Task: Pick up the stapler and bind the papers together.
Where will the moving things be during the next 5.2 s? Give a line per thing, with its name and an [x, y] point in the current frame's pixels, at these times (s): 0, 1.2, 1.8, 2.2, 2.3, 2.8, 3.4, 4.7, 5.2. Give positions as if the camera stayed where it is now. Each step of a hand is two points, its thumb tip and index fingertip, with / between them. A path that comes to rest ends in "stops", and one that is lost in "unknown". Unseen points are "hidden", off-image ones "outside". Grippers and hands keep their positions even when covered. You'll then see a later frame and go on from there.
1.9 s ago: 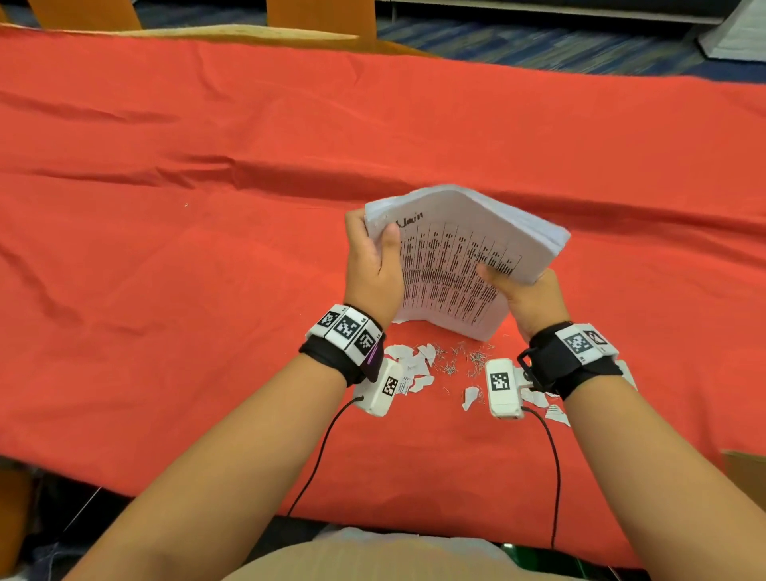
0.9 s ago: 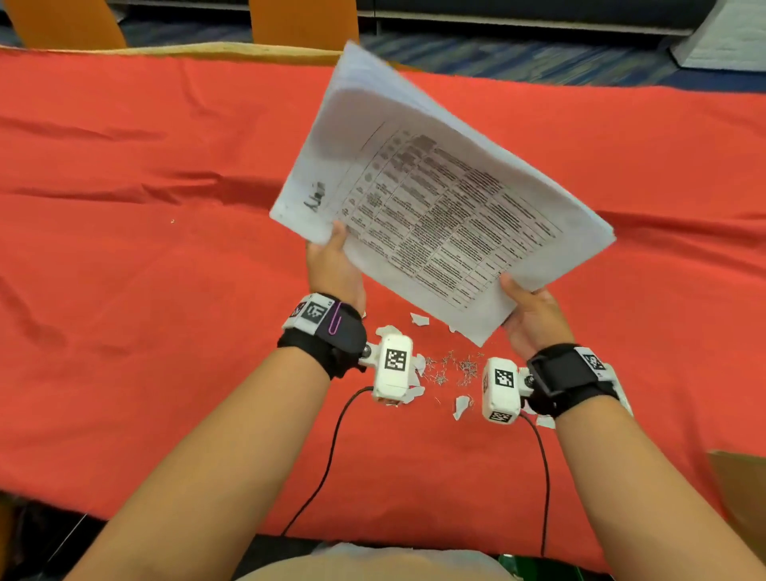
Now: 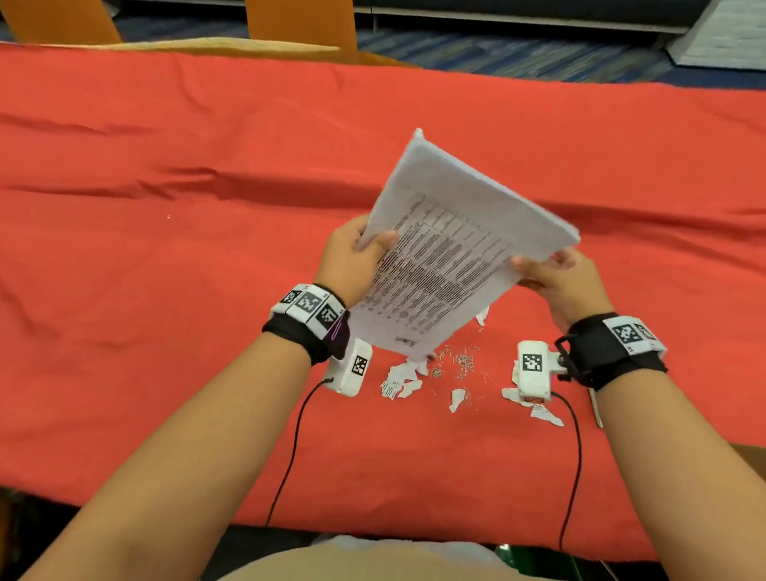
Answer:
stack of printed papers: [449, 252] [426, 274] [420, 266] [416, 277] [417, 278] [427, 246] [458, 271] [444, 251] [434, 255]
left hand: [393, 232]/[395, 237] [358, 271]/[364, 248] [355, 269]/[359, 249] [354, 282]/[358, 264] [356, 284]/[359, 264] [371, 237]/[373, 236] [424, 236]/[430, 237] [371, 223]/[382, 219] [366, 247]/[368, 247]
right hand: [508, 261]/[519, 239] [455, 289]/[459, 273] [451, 290]/[454, 273] [445, 301]/[449, 281] [446, 302]/[450, 283] [492, 244]/[547, 201] [476, 244]/[469, 253] [480, 264]/[480, 247] [463, 272]/[467, 253]

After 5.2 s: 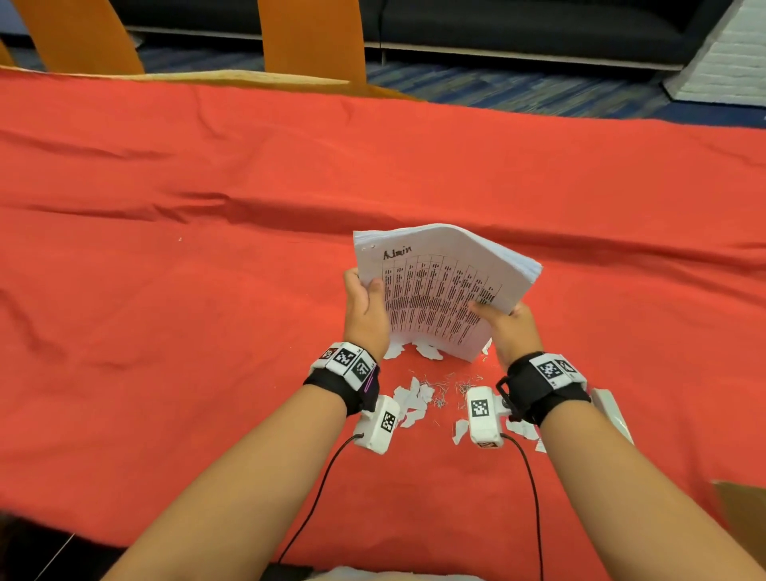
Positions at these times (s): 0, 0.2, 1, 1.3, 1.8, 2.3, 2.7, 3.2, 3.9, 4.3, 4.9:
stack of printed papers: [440, 287] [440, 290] [425, 411] [431, 429] [433, 433] [433, 435] [434, 435] [435, 431] [430, 429] [434, 426] [429, 433]
white stapler: [612, 413] [612, 413] [612, 413] [612, 413] [612, 413] [612, 413] [612, 413] [612, 413] [598, 413] [476, 288] [400, 301]
left hand: [374, 279]/[376, 278] [375, 281]/[375, 282] [370, 354]/[369, 340] [378, 372]/[379, 364] [379, 335]/[379, 320] [376, 337]/[387, 326] [377, 337]/[383, 326] [378, 352]/[382, 351] [375, 354]/[378, 350] [376, 351]/[382, 337] [381, 348]/[384, 335]
right hand: [469, 304]/[473, 286] [472, 310]/[472, 292] [466, 392]/[460, 377] [471, 361]/[467, 356] [474, 357]/[470, 353] [477, 342]/[463, 328] [481, 344]/[468, 332] [484, 341]/[470, 328] [586, 402]/[610, 412] [466, 279]/[474, 273] [381, 281]/[398, 293]

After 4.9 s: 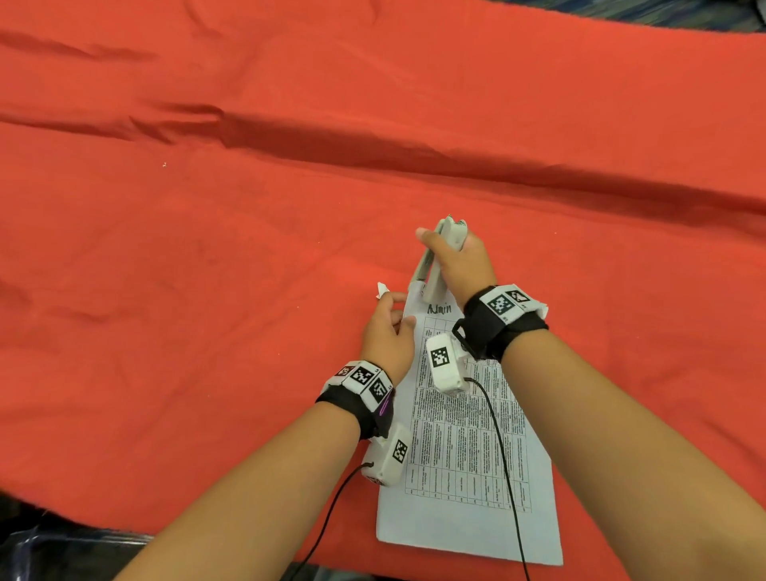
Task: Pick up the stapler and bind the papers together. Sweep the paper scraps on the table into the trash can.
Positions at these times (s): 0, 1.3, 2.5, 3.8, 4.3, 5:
stack of printed papers: [467, 425] [482, 430] [286, 337] hidden hidden [289, 343]
white stapler: [439, 258] [499, 231] [670, 384] stops
left hand: [410, 315]/[415, 300] [424, 418]/[433, 399] [239, 333]/[228, 335] unknown
right hand: [418, 230]/[439, 247] [489, 194]/[501, 202] [656, 367]/[683, 363] unknown

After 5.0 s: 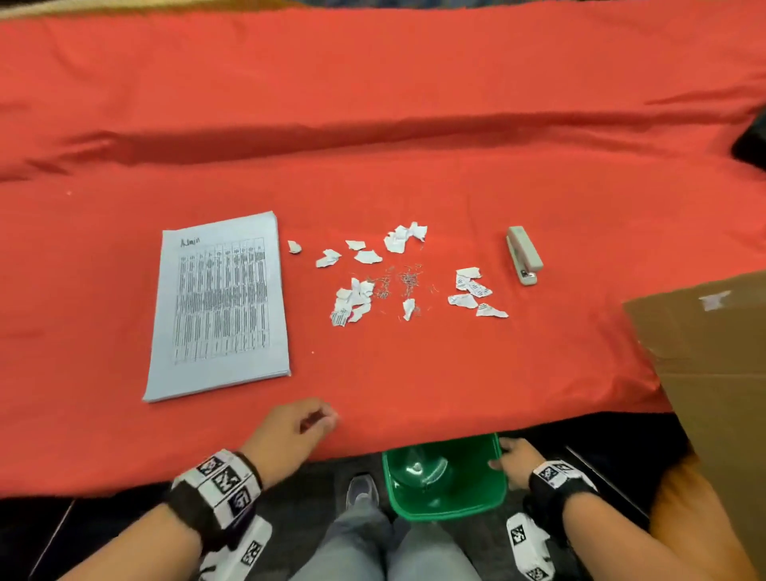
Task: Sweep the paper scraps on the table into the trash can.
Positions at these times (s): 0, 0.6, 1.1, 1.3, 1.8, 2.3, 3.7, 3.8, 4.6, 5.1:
green trash can: [444, 478] [434, 475] [437, 474] [438, 476] [459, 477] [466, 491] [447, 488] [447, 488] [465, 488] [460, 484]
bunch of torn paper scraps: [352, 302] [367, 299] [420, 384] [420, 384] [441, 412] [449, 469] [435, 473] [435, 473] hidden hidden
bunch of printed paper scraps: [474, 294] [474, 294] [474, 294] [474, 294] [474, 294] [474, 294] [487, 321] [487, 346] [485, 421] [455, 476]
left hand: [336, 425]/[343, 432] [373, 337]/[371, 309] [404, 333]/[411, 328] [383, 304]/[380, 277] [440, 426]/[447, 387] [457, 471]/[468, 453] [479, 345]/[490, 320] [477, 375]/[488, 352] [473, 440]/[482, 412] [454, 448]/[460, 398]
right hand: [497, 469]/[488, 456] [476, 447]/[482, 448] [481, 446]/[488, 453] [482, 447]/[488, 452] [484, 457]/[488, 452] [490, 470]/[489, 455] [498, 466]/[504, 456] [499, 466]/[504, 458] [498, 463]/[502, 448] [494, 461]/[499, 442]

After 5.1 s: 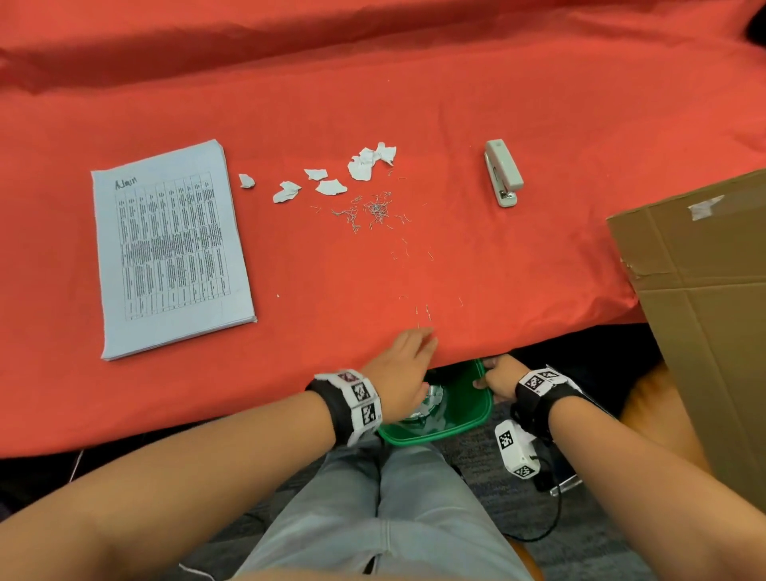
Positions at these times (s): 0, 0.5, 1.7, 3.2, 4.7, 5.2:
green trash can: [443, 407] [431, 405] [463, 403] [428, 402] [438, 399] [439, 399]
bunch of white paper scraps: [371, 161] [371, 161] [371, 161] [371, 161] [381, 164] [402, 294]
left hand: [427, 380]/[433, 331] [430, 343]/[418, 291] [444, 407]/[455, 359] [385, 289]/[385, 244] [378, 205]/[370, 170] [407, 231]/[407, 232]
right hand: [471, 386]/[477, 368] [472, 388]/[477, 373] [475, 384]/[481, 371] [475, 377]/[478, 371] [482, 378]/[489, 379] [484, 375]/[489, 370]

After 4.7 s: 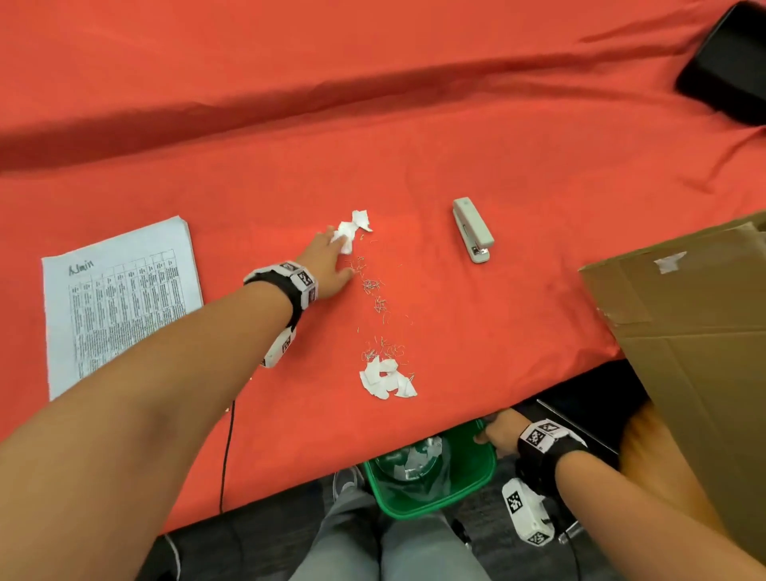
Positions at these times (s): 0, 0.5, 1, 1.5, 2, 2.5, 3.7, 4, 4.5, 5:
green trash can: [431, 470] [432, 470] [437, 471] [433, 472] [430, 474] [449, 474] [430, 471] [431, 471] [445, 476] [435, 470]
bunch of white paper scraps: [351, 230] [382, 368] [382, 368] [382, 368] [417, 403] [437, 478] [418, 481] stops
left hand: [351, 270]/[340, 235] [382, 300]/[382, 299] [385, 304]/[388, 264] [337, 275]/[323, 249] [418, 428]/[413, 379] [415, 483]/[421, 437] [414, 389]/[414, 344] [414, 372]/[403, 321] [437, 471]/[453, 433] [430, 403]/[432, 355]
right hand: [474, 441]/[482, 441] [477, 437]/[481, 432] [479, 448]/[487, 435] [471, 444]/[480, 437] [467, 447]/[476, 442] [467, 445]/[476, 432] stops

